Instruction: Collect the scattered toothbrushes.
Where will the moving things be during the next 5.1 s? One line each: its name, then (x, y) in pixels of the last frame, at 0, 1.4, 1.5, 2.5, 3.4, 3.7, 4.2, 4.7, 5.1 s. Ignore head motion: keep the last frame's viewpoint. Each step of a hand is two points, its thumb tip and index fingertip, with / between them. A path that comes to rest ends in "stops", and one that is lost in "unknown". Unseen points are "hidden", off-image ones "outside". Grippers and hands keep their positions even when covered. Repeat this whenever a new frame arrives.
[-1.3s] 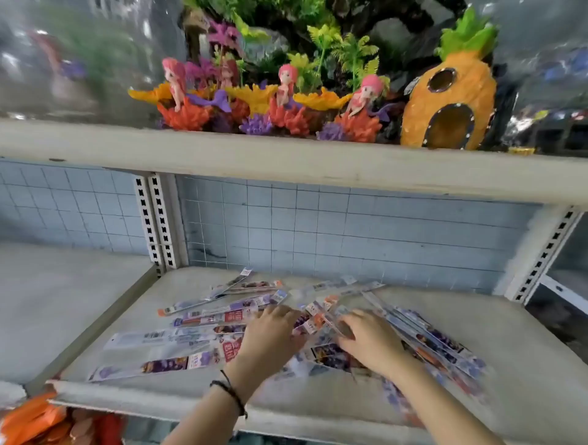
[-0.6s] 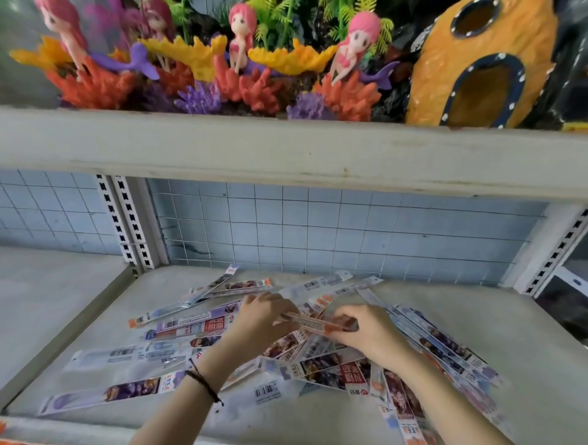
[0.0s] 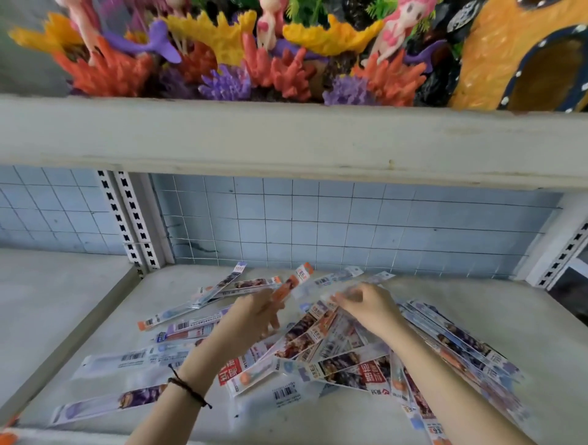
bundle of packaged toothbrushes: (283, 291) (297, 292) (293, 290) (292, 310) (248, 308) (256, 317) (270, 316) (275, 317) (274, 321)
clear white toothbrush pack: hidden (316, 332) (314, 338) (311, 305) (259, 296) (268, 304) (281, 320) (288, 323) (284, 337)
orange toothbrush pack: hidden hidden hidden hidden (302, 353) (304, 347) (298, 342) (300, 300) (295, 295)
left hand: (277, 304)/(280, 313) (311, 283)/(316, 289) (304, 281)/(309, 286) (317, 295)/(316, 302) (262, 279)/(266, 294) (276, 294)/(278, 295) (287, 302)/(288, 303) (300, 307)/(298, 299) (303, 313)/(303, 305)
right hand: (330, 296)/(340, 302) (312, 270)/(318, 259) (317, 281)/(319, 264) (308, 262)/(313, 262) (314, 353)/(313, 332) (315, 344)/(321, 327) (318, 308)/(314, 299) (305, 290)/(302, 288) (300, 278)/(300, 279)

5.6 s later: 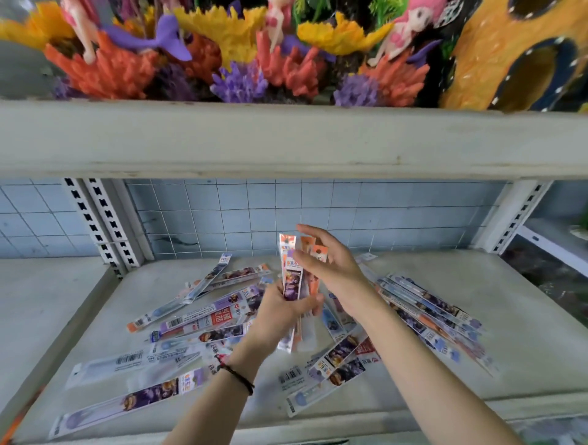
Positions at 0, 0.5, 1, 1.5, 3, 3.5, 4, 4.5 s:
bundle of packaged toothbrushes: (294, 289) (290, 290) (374, 288) (405, 294) (388, 289) (445, 293) (413, 287) (413, 283)
orange toothbrush pack: (315, 275) (312, 275) (382, 270) (409, 272) hidden hidden hidden hidden
blue cartoon toothbrush packs: (437, 302) (437, 302) (440, 300) (459, 296) (482, 276) (469, 288) (434, 287) (435, 286)
clear red-label toothbrush packs: hidden hidden hidden hidden (505, 319) (505, 319) (465, 296) (505, 293)
left hand: (322, 298)/(315, 295) (318, 294)/(307, 304) (391, 277)/(386, 278) (428, 281)/(414, 288) (400, 264)/(401, 274) (486, 299)/(465, 294) (434, 280)/(427, 284) (438, 276)/(424, 280)
right hand: (293, 254)/(295, 229) (305, 255)/(307, 233) (420, 315)/(429, 296) (455, 298)/(459, 299) (478, 256)/(478, 257) (456, 248)/(447, 251) (455, 313)/(454, 302) (464, 286)/(462, 295)

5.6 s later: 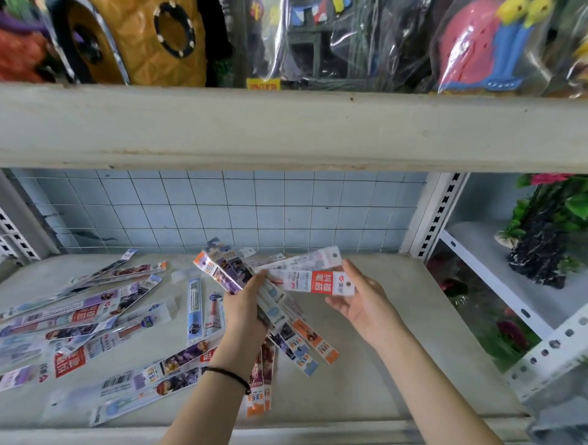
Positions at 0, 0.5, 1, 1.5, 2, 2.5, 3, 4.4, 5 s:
bundle of packaged toothbrushes: (243, 284) (264, 293) (312, 286) (348, 269) (276, 261) (242, 279) (231, 276) (254, 289) (298, 277)
clear red-label toothbrush packs: (308, 277) (348, 268) (332, 279) (357, 261) (279, 256) (242, 276) (236, 275) (260, 290) hidden
blue and orange toothbrush packs: (300, 339) (300, 339) (300, 339) (300, 339) (300, 339) (279, 322) (311, 308) (331, 264) (316, 290)
left hand: (272, 275)/(263, 279) (287, 291)/(286, 291) (343, 295)/(340, 286) (372, 296)/(364, 287) (306, 269)/(295, 274) (263, 275)/(260, 285) (257, 277)/(254, 281) (284, 288)/(289, 282) (332, 304)/(330, 285)
right hand: (341, 265)/(327, 269) (353, 257)/(357, 252) (323, 250)/(324, 247) (338, 246)/(347, 204) (327, 244)/(326, 243) (277, 342)/(289, 310) (326, 306)/(338, 322) (355, 267)/(357, 267) (318, 259)/(317, 254)

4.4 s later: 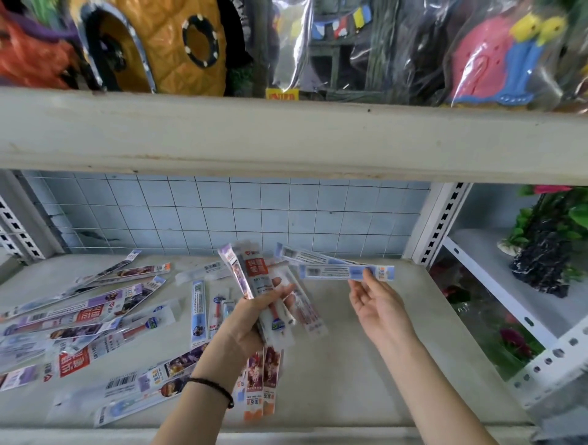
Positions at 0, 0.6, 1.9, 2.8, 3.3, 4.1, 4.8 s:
bundle of packaged toothbrushes: (259, 292) (303, 281) (257, 284) (238, 291) (246, 258) (243, 285) (241, 287)
blue and orange toothbrush packs: (340, 269) (325, 294) (271, 280) (245, 289) (255, 255) (250, 293) (251, 289)
clear red-label toothbrush pack: (303, 303) (303, 303) (303, 303) (315, 297) (337, 279) (262, 267) (258, 269)
orange cartoon toothbrush pack: (254, 376) (254, 376) (254, 376) (254, 376) (254, 376) (335, 333) (329, 307)
left hand: (289, 292)/(293, 286) (337, 309)/(335, 289) (286, 296)/(280, 296) (265, 296)/(258, 299) (280, 266)/(270, 261) (272, 297)/(266, 298) (271, 291)/(266, 290)
right hand: (359, 272)/(362, 272) (323, 263)/(323, 259) (314, 289)/(319, 289) (324, 299)/(328, 304) (347, 266)/(350, 269) (311, 322)/(323, 310) (326, 299)/(322, 305)

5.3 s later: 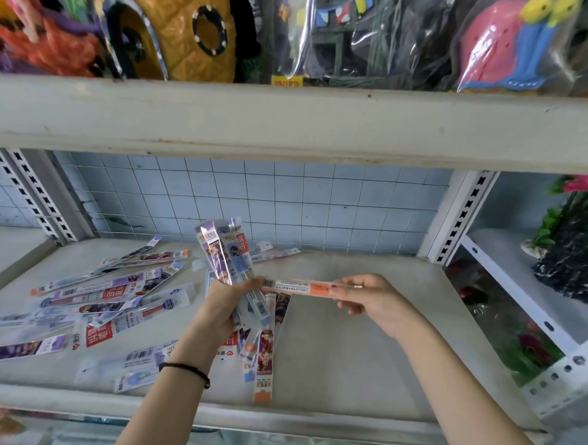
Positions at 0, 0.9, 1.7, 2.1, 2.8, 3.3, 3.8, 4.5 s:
bundle of packaged toothbrushes: (233, 273) (309, 291) (188, 271) (21, 282) (20, 266) (35, 256) (44, 223) (70, 244)
orange cartoon toothbrush pack: (308, 288) (329, 304) (103, 290) outside outside (17, 257) (20, 228) (51, 241)
purple and red toothbrush packs: (99, 289) (99, 289) (99, 289) (109, 289) (121, 287) (127, 289) (114, 270) (119, 249)
left hand: (265, 285)/(259, 275) (326, 328)/(327, 309) (217, 296)/(206, 298) (52, 296)/(46, 295) (43, 283)/(49, 276) (58, 270)/(61, 264) (59, 245)/(74, 230) (96, 256)/(99, 242)
right hand: (329, 294)/(328, 291) (293, 275)/(309, 227) (194, 251)/(198, 246) (104, 299)/(116, 286) (112, 295)/(128, 284) (119, 290)/(133, 276) (118, 264)/(123, 253) (95, 235)/(120, 229)

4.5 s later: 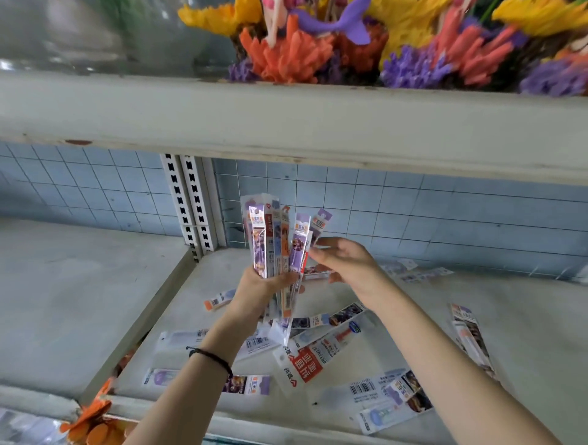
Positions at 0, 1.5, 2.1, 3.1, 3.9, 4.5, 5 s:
bundle of packaged toothbrushes: (269, 261) (295, 285) (286, 270) (179, 258) (183, 263) (202, 250) (221, 266)
purple and red toothbrush packs: (300, 266) (312, 274) (299, 261) hidden hidden hidden hidden
mixed red, orange and blue toothbrush packs: hidden hidden hidden (244, 290) (251, 281) (254, 248) (254, 268)
left hand: (298, 275)/(295, 260) (320, 318)/(315, 292) (309, 299)/(306, 287) (202, 277)/(201, 270) (205, 276)/(202, 270) (230, 262)/(238, 258) (249, 284)/(250, 274)
right hand: (306, 254)/(311, 246) (285, 271)/(295, 237) (293, 254)/(295, 221) (247, 289)/(252, 276) (264, 279)/(272, 286) (253, 219)/(243, 224) (259, 229)/(245, 230)

